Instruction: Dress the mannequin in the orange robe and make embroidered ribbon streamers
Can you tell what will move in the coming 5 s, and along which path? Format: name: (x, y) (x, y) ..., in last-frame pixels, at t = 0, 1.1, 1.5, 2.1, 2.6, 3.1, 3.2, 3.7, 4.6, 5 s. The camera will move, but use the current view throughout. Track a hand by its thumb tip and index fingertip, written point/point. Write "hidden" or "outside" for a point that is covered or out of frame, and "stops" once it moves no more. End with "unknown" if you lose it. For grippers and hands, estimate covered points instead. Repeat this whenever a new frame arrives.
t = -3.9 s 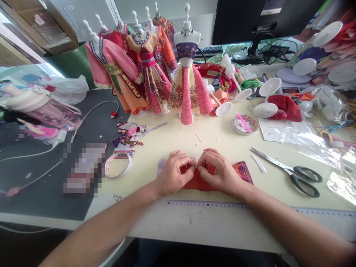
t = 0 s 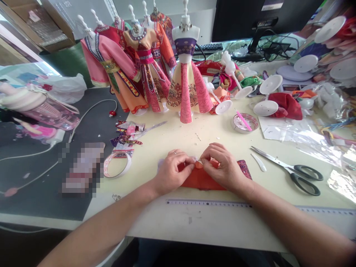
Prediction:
orange doll robe with purple cuffs: (200, 177) (206, 177) (209, 176) (207, 177) (200, 178) stops
left hand: (193, 164)/(197, 168) (192, 164)/(194, 169) (193, 165)/(194, 169) (193, 165)/(198, 167) (193, 165)/(197, 165) (184, 160)/(187, 164) (182, 161)/(185, 164) (188, 162)/(182, 167) (189, 163)/(190, 166) (193, 163)/(194, 164)
right hand: (206, 159)/(205, 165) (236, 133)/(229, 133) (261, 123)/(254, 121) (226, 138)/(220, 137) (200, 163)/(198, 167) (203, 167)/(201, 173) (203, 167)/(200, 173) (201, 167)/(197, 173) (203, 166)/(197, 170) (201, 165)/(198, 170)

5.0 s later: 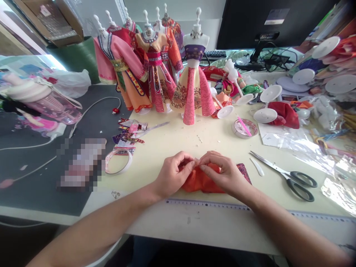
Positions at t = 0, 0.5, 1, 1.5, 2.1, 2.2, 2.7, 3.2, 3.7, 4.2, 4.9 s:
right hand: (203, 166)/(199, 170) (205, 166)/(205, 173) (206, 167)/(206, 174) (204, 168)/(205, 174) (205, 167)/(207, 174) (205, 167)/(207, 174) (202, 165)/(206, 174) (204, 165)/(208, 174) (203, 165)/(207, 174) (203, 165)/(207, 174) (202, 166)/(203, 174)

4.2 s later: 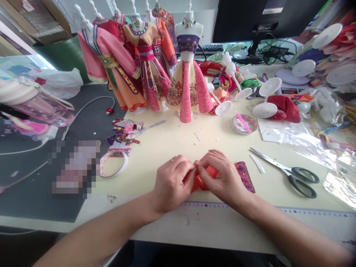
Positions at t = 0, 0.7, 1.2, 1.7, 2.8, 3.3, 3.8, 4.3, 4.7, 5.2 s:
orange doll robe with purple cuffs: (199, 180) (199, 180) (199, 181) (201, 179) (200, 179) (197, 178) (198, 177) (199, 167) (193, 170) (191, 171)
left hand: (192, 169)/(194, 172) (192, 169)/(195, 171) (192, 168)/(196, 169) (193, 171)/(198, 166) (194, 168)/(198, 163) (194, 165)/(197, 165) (194, 169)/(193, 160) (181, 162)/(182, 163) (171, 160)/(175, 161) (168, 158)/(179, 154)
right hand: (201, 165)/(206, 175) (200, 166)/(201, 174) (202, 166)/(197, 172) (202, 164)/(199, 173) (203, 163)/(202, 170) (202, 164)/(197, 167) (202, 161)/(202, 166) (209, 155)/(206, 150) (196, 167)/(192, 170) (194, 167)/(191, 169)

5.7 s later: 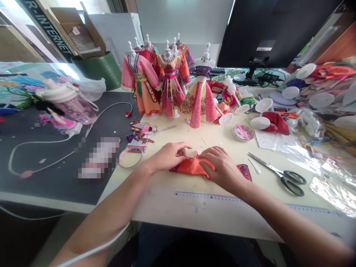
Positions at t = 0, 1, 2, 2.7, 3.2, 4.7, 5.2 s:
orange doll robe with purple cuffs: (198, 166) (199, 168) (201, 168) (200, 170) (200, 170) (212, 169) (202, 168)
left hand: (186, 157)/(193, 149) (192, 159)/(191, 162) (193, 161)/(192, 164) (193, 162)/(193, 166) (193, 160)/(191, 164) (193, 161)/(190, 166) (195, 160)/(193, 161)
right hand: (202, 161)/(196, 160) (197, 158)/(196, 159) (197, 163)/(196, 169) (198, 164)/(195, 169) (199, 163)/(199, 168) (226, 139)/(222, 142) (200, 163)/(194, 163)

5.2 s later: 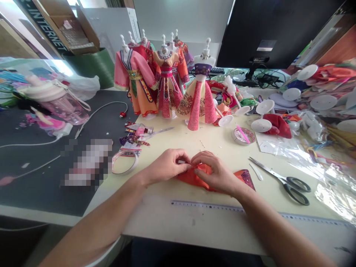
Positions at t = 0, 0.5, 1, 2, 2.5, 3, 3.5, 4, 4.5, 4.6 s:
orange doll robe with purple cuffs: (201, 175) (200, 177) (203, 179) stops
left hand: (193, 166)/(191, 167) (188, 167)/(191, 160) (185, 163)/(183, 167) (190, 166)/(190, 169) (188, 167)/(191, 171) (191, 165)/(192, 169) (192, 165)/(192, 169) (193, 163)/(191, 166) (194, 164)/(193, 167) (194, 164)/(194, 168)
right hand: (198, 169)/(192, 169) (200, 166)/(196, 168) (200, 171)/(192, 161) (195, 165)/(195, 169) (198, 165)/(197, 170) (199, 163)/(198, 168) (197, 163)/(197, 167) (203, 158)/(201, 157) (199, 166)/(195, 167) (198, 166)/(194, 167)

